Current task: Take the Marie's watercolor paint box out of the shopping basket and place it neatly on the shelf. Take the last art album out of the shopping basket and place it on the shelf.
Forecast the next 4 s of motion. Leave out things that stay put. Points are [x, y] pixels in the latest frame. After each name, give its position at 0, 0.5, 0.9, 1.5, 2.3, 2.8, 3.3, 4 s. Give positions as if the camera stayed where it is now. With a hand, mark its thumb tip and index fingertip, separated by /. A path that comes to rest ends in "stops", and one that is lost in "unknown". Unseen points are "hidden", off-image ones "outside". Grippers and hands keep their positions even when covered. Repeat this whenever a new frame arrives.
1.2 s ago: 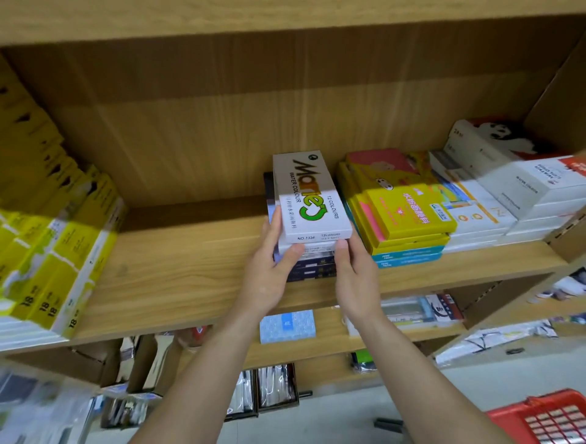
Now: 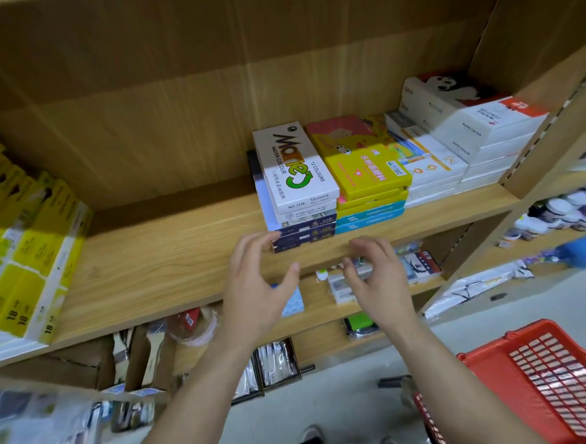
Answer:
art album with colorful orange and blue cover: hidden [462, 416] [462, 416] [476, 414] [547, 359] [320, 305] [163, 261] [170, 227]
left hand: [297, 262]/[283, 231] [455, 356]/[444, 332] [468, 370]/[467, 347] [464, 375]/[465, 351] [521, 335]/[496, 330] [281, 330]/[243, 311] [170, 331]/[107, 266] [160, 267]/[134, 241]
right hand: [347, 260]/[350, 245] [524, 389]/[541, 382] [499, 412]/[518, 416] [493, 398]/[513, 423] outside [378, 315]/[375, 293] [191, 277]/[200, 236] [173, 261]/[200, 222]

